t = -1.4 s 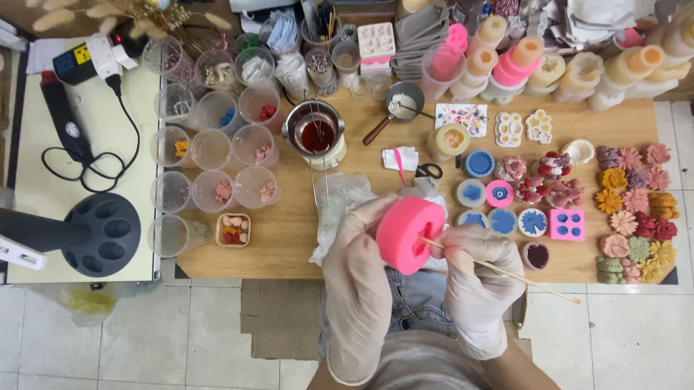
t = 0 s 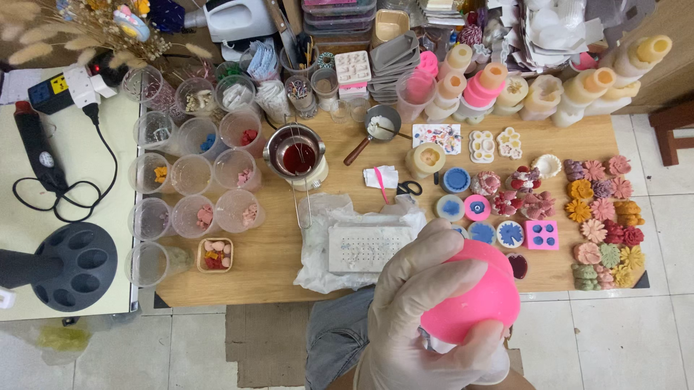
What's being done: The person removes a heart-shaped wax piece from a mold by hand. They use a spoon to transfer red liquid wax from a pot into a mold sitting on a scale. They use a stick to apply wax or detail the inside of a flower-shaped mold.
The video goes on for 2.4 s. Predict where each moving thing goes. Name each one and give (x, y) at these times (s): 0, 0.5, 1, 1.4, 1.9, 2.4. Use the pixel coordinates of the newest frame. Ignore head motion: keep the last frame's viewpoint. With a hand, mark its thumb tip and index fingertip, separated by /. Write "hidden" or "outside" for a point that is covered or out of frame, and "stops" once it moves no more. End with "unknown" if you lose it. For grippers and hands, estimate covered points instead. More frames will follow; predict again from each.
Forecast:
round pink silicone mold: (471, 292) (467, 291) (449, 266) (402, 231) (415, 238) (414, 245)
long thin wooden stick: hidden hidden (504, 267) (471, 289) (483, 328) (493, 328)
left hand: (490, 323)/(468, 279) (492, 321)/(466, 274) (463, 305)/(438, 247) (384, 252)/(398, 216) (416, 269)/(416, 228) (412, 268)/(414, 229)
right hand: (466, 289)/(434, 259) (471, 289)/(436, 256) (465, 274)/(466, 256) (429, 262)/(443, 237) (427, 275)/(436, 266) (437, 279)/(446, 278)

